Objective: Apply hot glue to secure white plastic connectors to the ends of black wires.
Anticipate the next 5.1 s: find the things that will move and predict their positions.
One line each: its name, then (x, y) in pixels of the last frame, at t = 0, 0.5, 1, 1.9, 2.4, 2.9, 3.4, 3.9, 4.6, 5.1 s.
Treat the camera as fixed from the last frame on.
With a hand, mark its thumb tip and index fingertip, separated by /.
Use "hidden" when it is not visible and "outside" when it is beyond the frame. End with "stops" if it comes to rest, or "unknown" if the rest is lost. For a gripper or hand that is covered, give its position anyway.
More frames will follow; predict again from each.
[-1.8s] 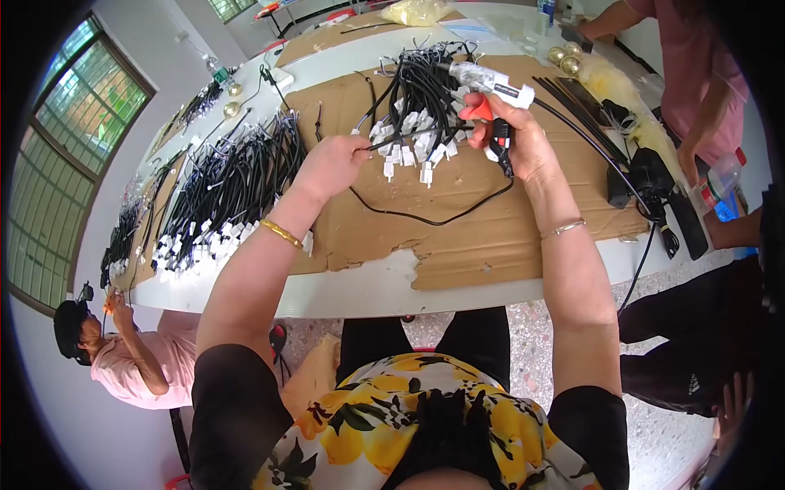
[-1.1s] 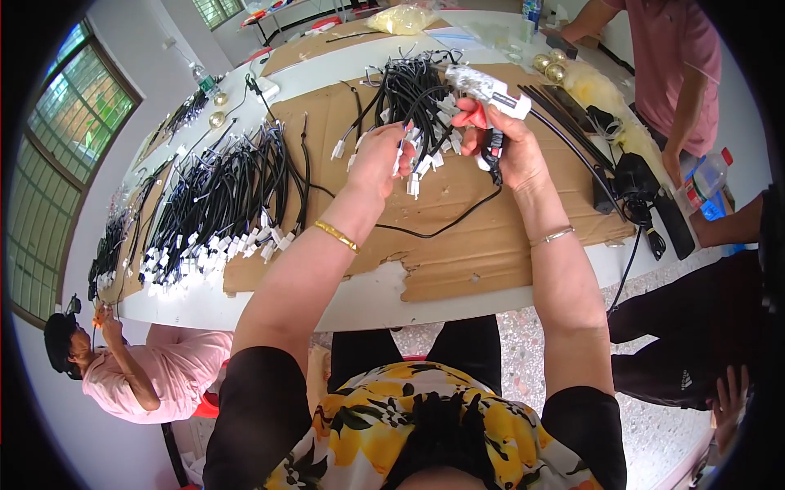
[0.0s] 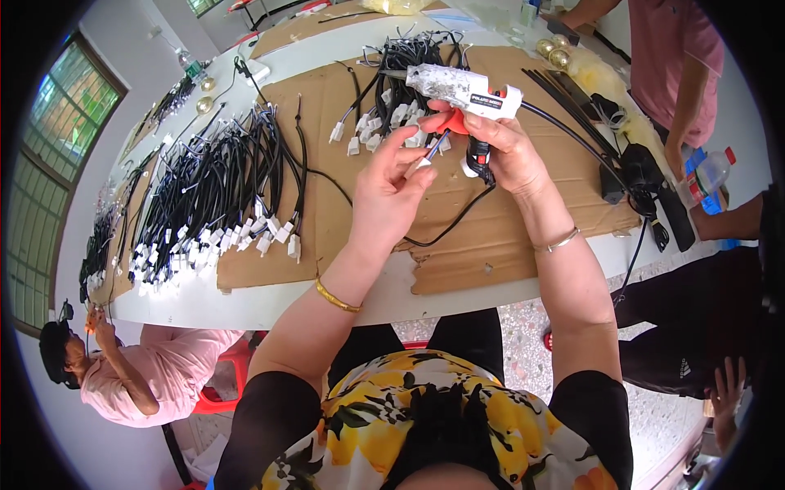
white hot glue gun: (464, 92) (474, 76) (514, 61) (462, 117) (465, 128) (456, 130) (457, 132) (455, 137) stops
black wire with white connector: (444, 135) (458, 124) (380, 94) (354, 83) (365, 90) (369, 92) (386, 92) stops
left hand: (430, 168)/(420, 134) (436, 184)/(440, 164) (390, 152)/(391, 136) (368, 143)/(359, 120) (388, 150)/(384, 131) (383, 150)/(378, 131) (393, 155)/(385, 139) (387, 150)/(378, 137) stops
right hand: (474, 117)/(439, 101) (488, 97)/(447, 83) (522, 88)/(481, 69) (472, 146)/(446, 133) (469, 152)/(449, 140) (459, 157)/(445, 144) (457, 156)/(449, 147) (453, 164)/(450, 148) stops

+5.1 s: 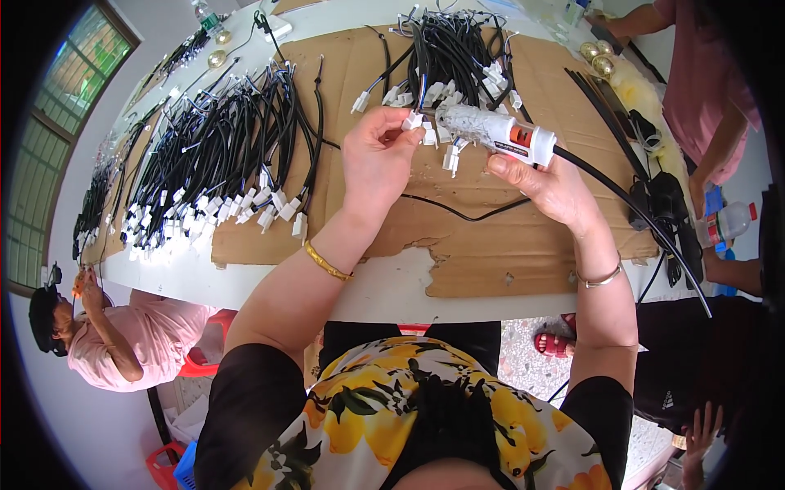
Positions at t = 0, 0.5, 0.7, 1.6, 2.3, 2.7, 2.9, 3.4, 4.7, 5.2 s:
white hot glue gun: (495, 132) (495, 131) (496, 131) (501, 125) (523, 99) (496, 67) (487, 66) (489, 77) (495, 87) (563, 74)
black wire with white connector: (424, 64) (423, 62) (422, 62) (407, 62) (442, 79) (430, 85) (426, 86) (431, 90) (427, 89) (414, 59)
left hand: (417, 132)/(409, 115) (420, 130)/(411, 114) (420, 130)/(411, 113) (410, 125)/(404, 111) (466, 162)/(475, 160) (493, 165)/(488, 165) (480, 155)/(483, 166) (478, 157)/(482, 171) (483, 167)/(473, 177) (429, 136)/(436, 113)
right hand: (493, 166)/(490, 142) (489, 165)/(490, 141) (489, 165)/(489, 143) (491, 155)/(488, 135) (514, 120)/(540, 101) (514, 95)/(524, 72) (514, 91)/(515, 73) (513, 102)/(515, 77) (505, 111)/(518, 75) (536, 102)/(536, 87)

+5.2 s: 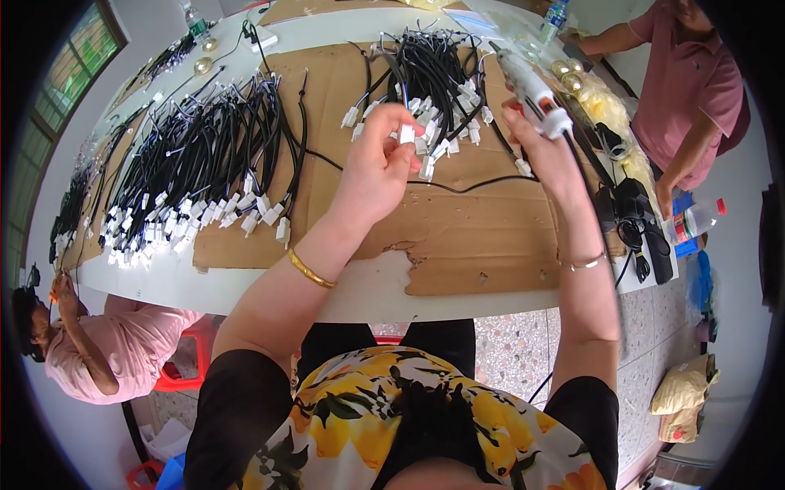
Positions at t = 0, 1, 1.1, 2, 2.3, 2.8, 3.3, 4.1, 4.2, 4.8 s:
white hot glue gun: (532, 91) (484, 163) stops
black wire with white connector: (397, 76) (391, 82) (390, 81) (411, 79) (415, 77) (419, 80) (418, 81) (417, 80) (419, 80) (430, 90)
left hand: (408, 148)/(415, 125) (404, 153)/(403, 132) (404, 153)/(403, 133) (404, 152)/(404, 132) (402, 151)/(404, 132) (403, 151)/(403, 133) (404, 149)/(404, 132) (402, 146)/(387, 127) stops
right hand: (506, 116)/(506, 103) (470, 191)/(464, 176) (469, 191)/(463, 177) stops

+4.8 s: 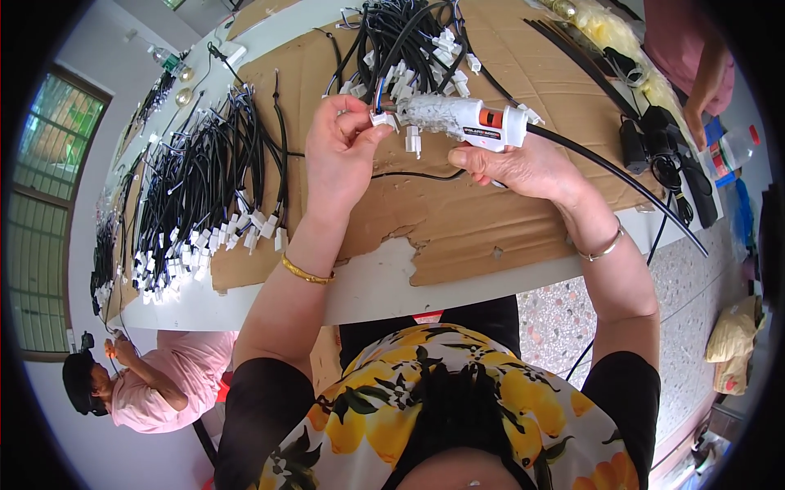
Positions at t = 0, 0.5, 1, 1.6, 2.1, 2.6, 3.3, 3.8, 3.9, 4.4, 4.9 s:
black wire with white connector: (392, 55) (385, 52) (381, 51) (350, 56) (367, 57) (380, 57) (385, 58) (395, 62) stops

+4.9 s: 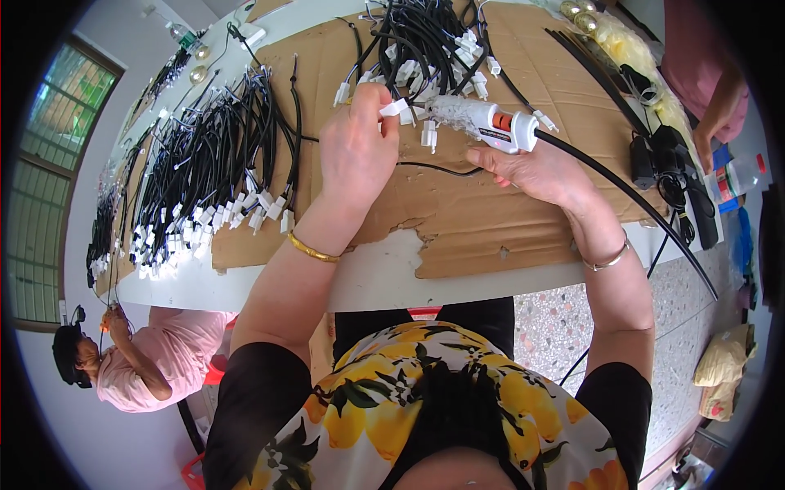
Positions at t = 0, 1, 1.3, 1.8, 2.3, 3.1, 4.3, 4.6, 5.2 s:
white hot glue gun: (482, 122) (493, 117) (488, 118) (490, 118) (487, 118) (492, 114) (490, 115) (493, 111) (498, 111)
black wire with white connector: (422, 61) (408, 52) (409, 53) (410, 55) (414, 58) (418, 62) (432, 70) (433, 70) (424, 64)
right hand: (467, 157)/(477, 152) (473, 152)/(479, 146) (471, 155)/(478, 145) (471, 156)/(479, 144) (473, 154)/(481, 146) (476, 151)/(486, 148) (484, 156)/(488, 151) (485, 152)/(491, 149) (483, 149)/(491, 141)

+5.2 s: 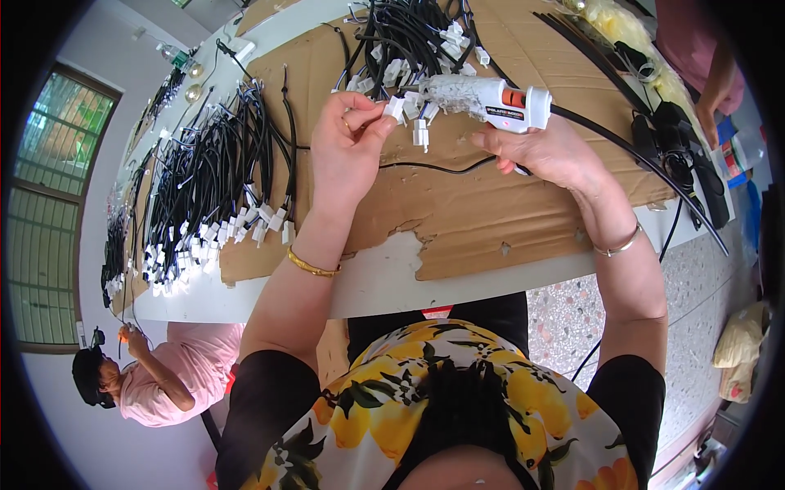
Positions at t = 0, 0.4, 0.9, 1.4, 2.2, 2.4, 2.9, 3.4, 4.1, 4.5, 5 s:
black wire with white connector: (408, 61) (402, 56) (407, 59) (399, 55) (396, 57) (397, 58) (393, 55) (389, 50) (385, 47) (392, 52) (392, 53)

